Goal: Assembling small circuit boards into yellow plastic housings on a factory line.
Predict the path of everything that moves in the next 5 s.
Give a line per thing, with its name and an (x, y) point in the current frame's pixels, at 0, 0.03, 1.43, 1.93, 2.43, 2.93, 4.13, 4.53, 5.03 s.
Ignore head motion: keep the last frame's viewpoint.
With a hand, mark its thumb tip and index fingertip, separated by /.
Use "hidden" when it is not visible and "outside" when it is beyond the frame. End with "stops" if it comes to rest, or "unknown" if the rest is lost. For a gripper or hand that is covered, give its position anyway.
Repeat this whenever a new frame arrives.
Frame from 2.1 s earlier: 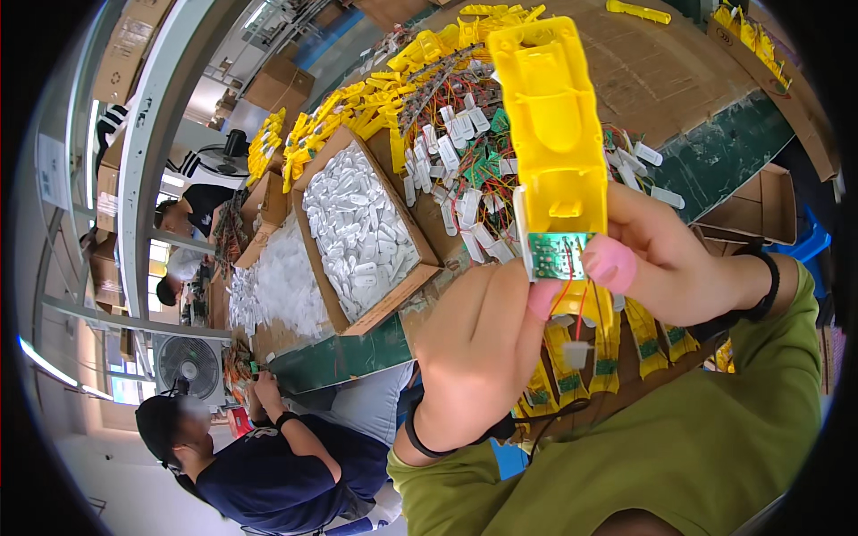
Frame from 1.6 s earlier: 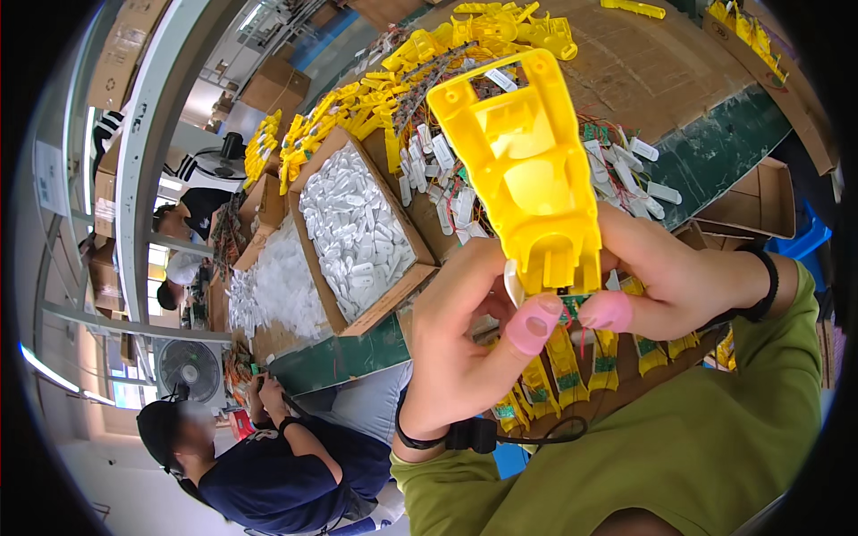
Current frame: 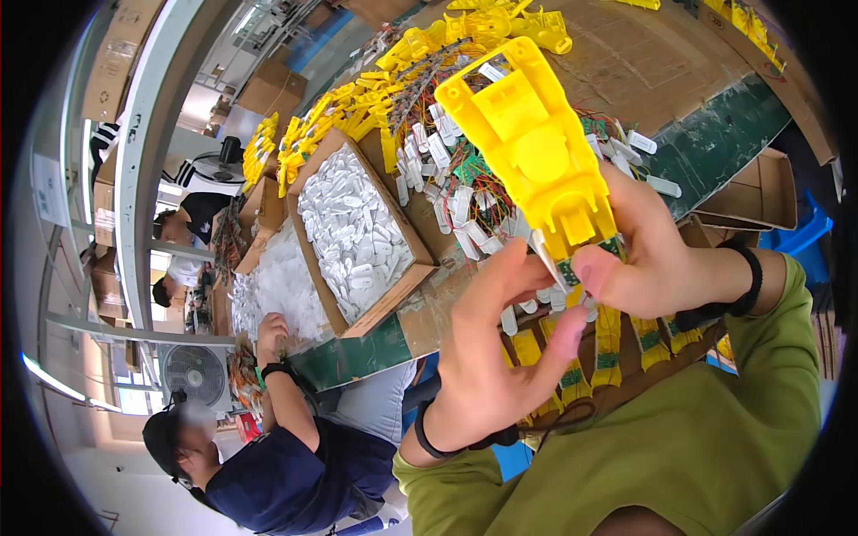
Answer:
yellow plastic housing: (539, 163) (537, 168) (524, 170) (520, 163) (512, 179) (485, 240) (399, 227) (526, 219) (599, 234)
green circuit board with wired white piece: (576, 268) (574, 273) (595, 250) (567, 262) (574, 273) (585, 305) (487, 250) (559, 275) (596, 317)
left hand: (569, 301)/(550, 251) (571, 305)/(540, 253) (578, 298)/(558, 258) (557, 284)/(510, 231) (549, 275)/(516, 241) (559, 313)/(530, 257) (490, 284)/(441, 250) (559, 297)/(517, 260) (594, 311)/(573, 272)
right hand: (570, 266)/(550, 200) (571, 268)/(551, 200) (569, 262)/(539, 216) (578, 250)/(536, 190) (594, 282)/(540, 185) (607, 317)/(548, 233) (687, 330)/(629, 244) (654, 241)/(624, 265) (616, 183)/(629, 163)

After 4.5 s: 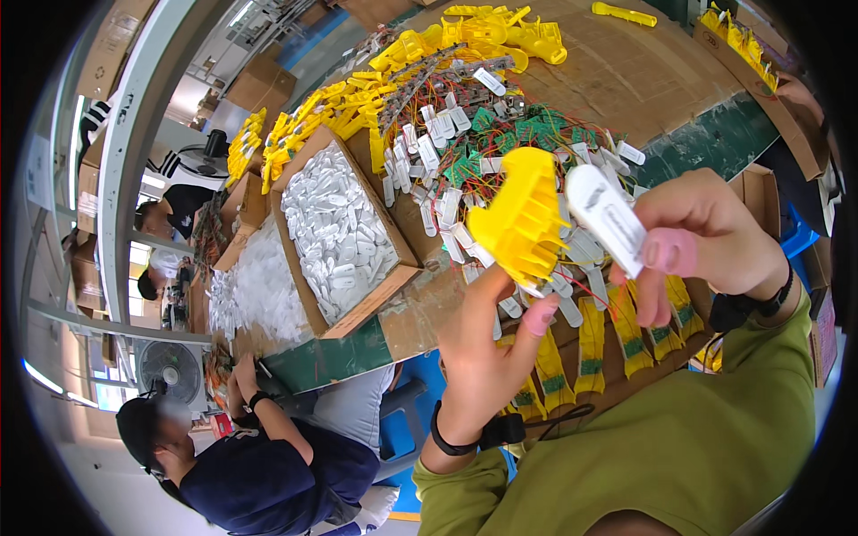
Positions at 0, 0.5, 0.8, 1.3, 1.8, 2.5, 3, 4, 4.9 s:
yellow plastic housing: (520, 221) (595, 240) (615, 274) (573, 309) (570, 363) stops
green circuit board with wired white piece: (552, 279) (588, 322) (607, 346) (585, 358) (571, 378) stops
yellow plastic housing: hidden hidden hidden hidden hidden (548, 41) (627, 40) (547, 275) (551, 319)
white plastic cover: hidden hidden hidden hidden hidden hidden (356, 265) (525, 296) (515, 316)
left hand: (554, 300)/(514, 260) (587, 316)/(568, 275) (594, 357)/(587, 311) (569, 372)/(560, 336) (511, 362)/(503, 342) (377, 281)/(378, 260) (363, 260)/(358, 256) (511, 310)/(529, 301) (498, 334)/(502, 312)
right hand: (662, 243)/(626, 268) (622, 187)/(632, 169) (648, 213)/(603, 227) (570, 239)/(545, 263) (568, 119)/(568, 122) (564, 50)/(569, 38) (659, 43)/(639, 60) (639, 264)/(589, 279) (604, 305)/(607, 318)

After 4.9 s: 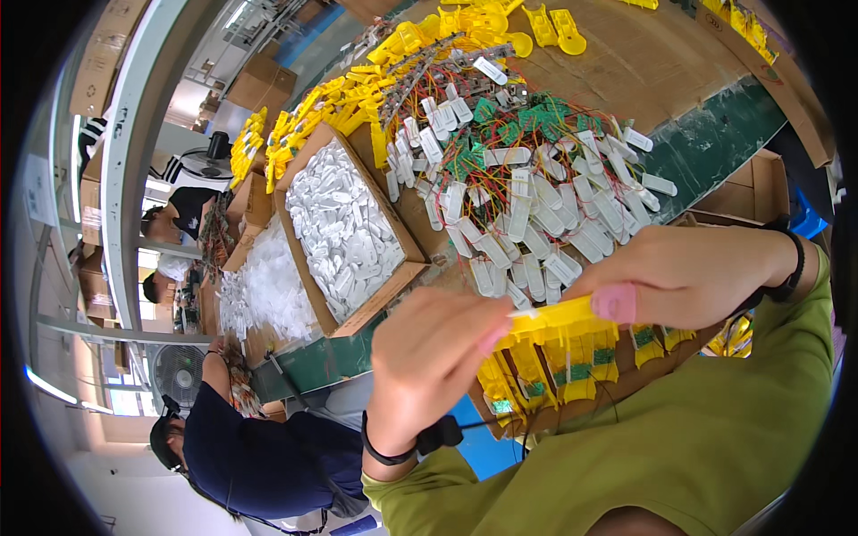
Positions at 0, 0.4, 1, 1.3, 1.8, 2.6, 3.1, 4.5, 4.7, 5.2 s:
yellow plastic housing: (552, 319) (580, 321) (577, 318) (560, 325) (491, 276) (408, 241) (420, 318) (432, 209) (449, 200) (501, 149)
white plastic cover: (516, 316) (531, 324) (533, 321) (527, 339) (510, 338) (457, 335) (493, 342) (461, 309) (469, 302) (488, 228)
green circuit board with wired white piece: hidden hidden hidden hidden (542, 118) (576, 257) (561, 229) (503, 306) (509, 302) (526, 243)
left hand: (500, 335)/(503, 314) (505, 346)/(516, 324) (516, 349)/(521, 321) (534, 361)/(538, 317) (467, 314)/(477, 279) (554, 300)/(520, 234) (558, 275)/(499, 235) (375, 270)/(475, 155) (380, 265)/(442, 158) (504, 277)/(475, 236)
right hand: (605, 305)/(610, 315) (598, 283)/(619, 321) (596, 296)/(606, 319) (589, 317)/(606, 315) (538, 124)/(540, 113) (596, 268)/(585, 227) (582, 251)/(629, 232) (531, 317)/(529, 276) (533, 322)/(499, 283) (544, 250)/(509, 222)

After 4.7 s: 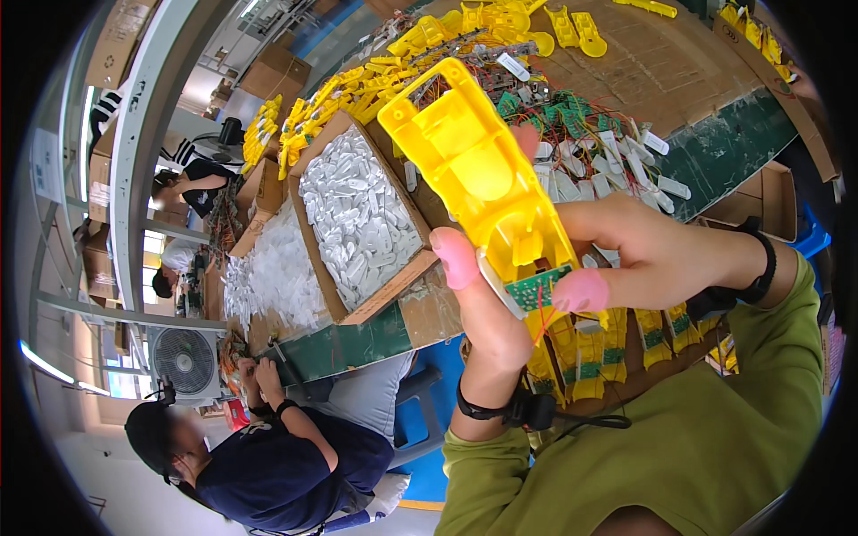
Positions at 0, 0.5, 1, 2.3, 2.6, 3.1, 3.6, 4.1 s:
yellow plastic housing: (485, 181) (538, 135) (561, 154) (552, 161) (547, 161) (505, 195) (503, 188) (413, 203)
white plastic cover: (500, 285) (520, 213) (528, 218) (524, 251) (526, 250) (523, 302) (516, 275) (475, 285)
green circuit board with wired white piece: (539, 288) (559, 229) (568, 240) (577, 294) (581, 289) (588, 312) (579, 283) (523, 262)
left hand: (413, 241)/(476, 142) (534, 263)/(506, 221) (547, 269)/(529, 253) (553, 310)/(546, 263) (545, 305)/(543, 258) (561, 316)/(533, 253) (561, 302)/(535, 236) (528, 310)/(463, 222)
right hand: (565, 308)/(528, 269) (577, 236)/(540, 208) (587, 248)/(542, 220) (609, 328)/(549, 207) (598, 319)/(551, 216) (605, 345)/(552, 237) (596, 287)/(547, 237) (606, 359)/(567, 334)

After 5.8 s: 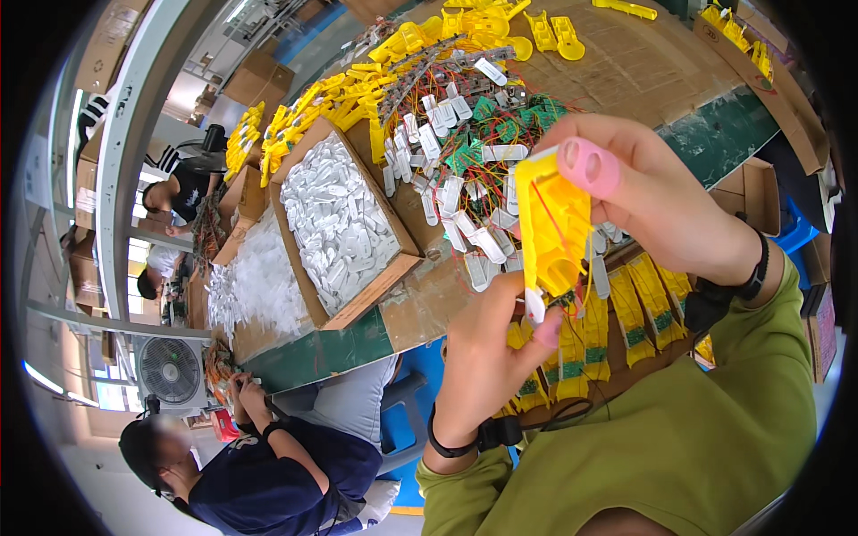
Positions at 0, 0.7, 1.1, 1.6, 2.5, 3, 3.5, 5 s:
yellow plastic housing: (552, 228) (490, 246) (537, 367) (587, 336) stops
white plastic cover: (534, 306) (497, 316) (518, 386) hidden hidden hidden hidden hidden
green circuit board with wired white piece: (560, 297) (534, 310) (531, 400) (582, 361) stops
yellow plastic housing: (567, 38) (567, 38) (567, 38) (567, 38) (631, 57) (603, 130) (570, 153) (526, 183)
white plastic cover: hidden hidden hidden hidden (345, 233) (580, 180) (559, 221) hidden
left hand: (556, 313)/(535, 279) (530, 320)/(513, 287) (526, 400)/(520, 390) (459, 337)/(454, 317) (346, 234)/(339, 233) (585, 195)/(572, 181) (556, 211)/(551, 213) (516, 210)/(517, 186)
right hand: (573, 149)/(535, 176) (557, 304)/(540, 272) (620, 305)/(610, 284) (581, 50)/(594, 43) (661, 94)/(647, 81) (628, 215)/(624, 150) (602, 240)/(601, 166) (614, 133)/(623, 134)

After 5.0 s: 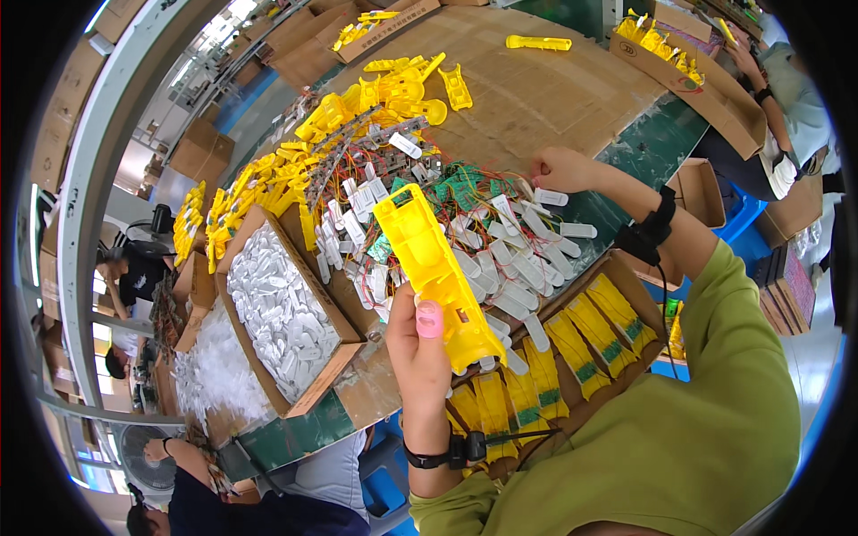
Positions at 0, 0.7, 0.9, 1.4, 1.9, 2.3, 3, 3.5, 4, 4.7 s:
yellow plastic housing: (436, 275) (378, 264) (387, 238) (370, 282) (394, 363) (397, 254) (415, 250) (363, 292) (471, 451) (372, 382)
white plastic cover: hidden (391, 322) (418, 325) (428, 356) (420, 349) (415, 344) (426, 348) (392, 380) (376, 409) (366, 428)
green circuit board with wired white piece: (531, 178) (531, 82) (530, 239) (540, 291) (541, 271) (507, 344) (466, 353) (497, 342) (500, 335) hidden
left hand: (427, 306)/(432, 271) (427, 296)/(407, 265) (497, 291)/(449, 235) (513, 324)/(464, 264) (529, 303)/(468, 260) (320, 337)/(452, 248) (354, 317)/(452, 251) (360, 372)/(426, 287) (504, 372)/(446, 355) (391, 413)/(371, 392)
right hand: (534, 181)/(544, 178) (534, 90)/(531, 57) (541, 244)/(501, 176) (555, 311)/(562, 285) (565, 286)/(592, 283) (542, 355)/(570, 338) (499, 369)/(526, 352) (528, 349)/(554, 338) (525, 319)/(558, 347) unknown

